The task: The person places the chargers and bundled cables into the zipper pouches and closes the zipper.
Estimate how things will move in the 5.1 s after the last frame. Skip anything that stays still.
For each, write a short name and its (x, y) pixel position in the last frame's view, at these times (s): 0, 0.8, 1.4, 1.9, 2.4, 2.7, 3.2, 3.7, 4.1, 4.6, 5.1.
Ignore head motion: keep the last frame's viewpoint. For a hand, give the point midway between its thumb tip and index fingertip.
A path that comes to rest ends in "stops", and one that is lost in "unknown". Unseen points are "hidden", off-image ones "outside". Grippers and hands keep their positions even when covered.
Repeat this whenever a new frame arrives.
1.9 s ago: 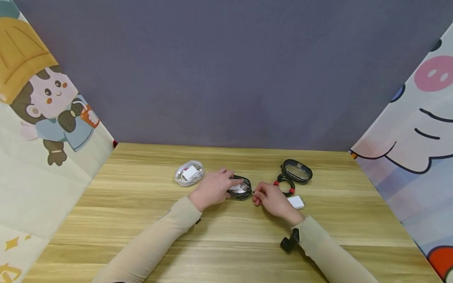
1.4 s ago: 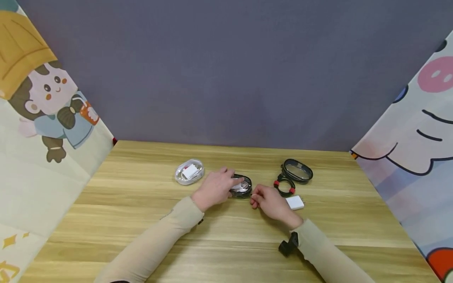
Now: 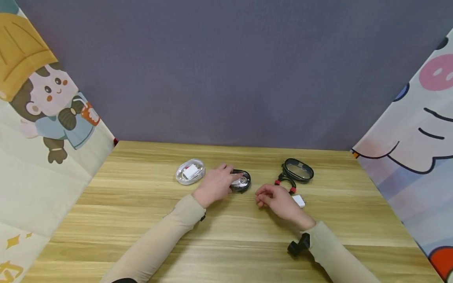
black zipper pouch with clear lid: (238, 181) (234, 175) (236, 163) stops
black zipper pouch with clear lid: (298, 170) (298, 170) (298, 155) (298, 155) (297, 157) (296, 156) (297, 157) (297, 157) (295, 158) (292, 160) (292, 161)
coiled black cable with red ties: (285, 185) (285, 185) (285, 185) (285, 185) (289, 169) (288, 169) (287, 170) (286, 166) (286, 163) (290, 160) (291, 162)
left hand: (239, 184) (241, 177) (267, 166) (279, 168) (280, 173) (280, 173) (281, 172) (281, 167) (282, 164) (284, 162) (287, 163)
right hand: (260, 198) (309, 175) (304, 157) (302, 160) (300, 161) (301, 160) (304, 158) (306, 160) (304, 159) stops

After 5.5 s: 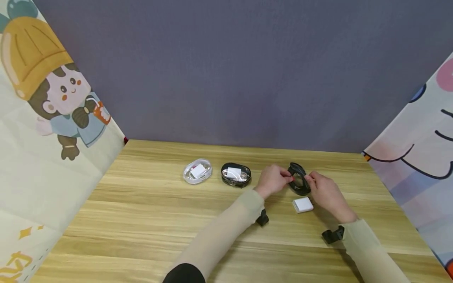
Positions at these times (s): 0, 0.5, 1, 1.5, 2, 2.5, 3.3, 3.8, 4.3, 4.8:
white charger block: (303, 205) (303, 205) (303, 205) (303, 205) (303, 205) (303, 205) (305, 206) (301, 203) (299, 191) (298, 185)
left hand: (296, 179) (297, 181) (296, 183) (296, 190) (295, 194) (298, 196) (304, 213) (299, 210) (299, 195) (297, 186)

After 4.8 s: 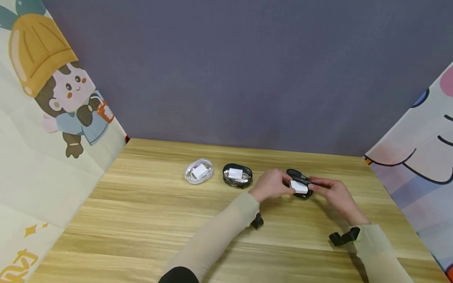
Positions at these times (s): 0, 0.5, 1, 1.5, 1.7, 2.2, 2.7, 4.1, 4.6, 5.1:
black zipper pouch with clear lid: (299, 183) (298, 183) (296, 184) (294, 188) (293, 188) (289, 192) (284, 197) (274, 200) stops
white charger block: (299, 187) (299, 186) (296, 186) (294, 186) (294, 186) (289, 192) (284, 196) (274, 197) stops
left hand: (298, 188) (297, 185) (288, 180) (287, 174) (289, 177) (284, 186) (277, 192) (259, 202) (257, 203) (252, 202)
right hand: (313, 182) (311, 183) (311, 185) (308, 192) (307, 193) (303, 193) (296, 199) (279, 201) stops

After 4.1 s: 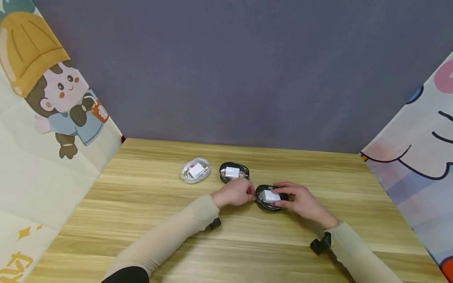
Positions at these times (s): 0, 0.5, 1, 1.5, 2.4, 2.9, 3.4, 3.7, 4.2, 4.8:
left hand: (256, 200) (254, 201) (249, 201) (255, 198) (254, 204) (252, 207) (254, 212) (253, 212) (250, 200) (247, 197)

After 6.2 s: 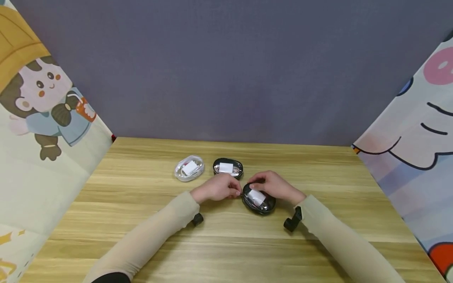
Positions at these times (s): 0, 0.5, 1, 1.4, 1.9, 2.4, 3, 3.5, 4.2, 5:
white charger block: (256, 197) (256, 195) (257, 193) (256, 194) (256, 194) (254, 192) (253, 190) (251, 186) (252, 187) (257, 194)
left hand: (242, 195) (242, 201) (243, 199) (242, 201) (241, 203) (245, 211) (240, 201) (240, 196) (241, 201) (243, 191)
right hand: (251, 186) (253, 184) (257, 180) (260, 194) (256, 198) (255, 196) (256, 193) (254, 197) (253, 195) (260, 191)

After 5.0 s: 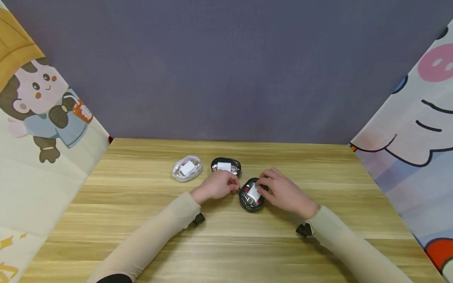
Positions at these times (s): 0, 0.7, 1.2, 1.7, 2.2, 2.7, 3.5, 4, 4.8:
black zipper pouch with clear lid: (252, 195) (255, 201) (255, 202) (254, 204) (255, 204) (254, 203) (257, 197) (257, 200) (258, 201)
white charger block: (254, 193) (257, 198) (257, 200) (258, 202) (258, 201) (256, 201) (261, 197) (259, 201) (260, 202)
left hand: (240, 190) (244, 195) (243, 198) (243, 200) (242, 201) (240, 199) (239, 196) (240, 192) (240, 197)

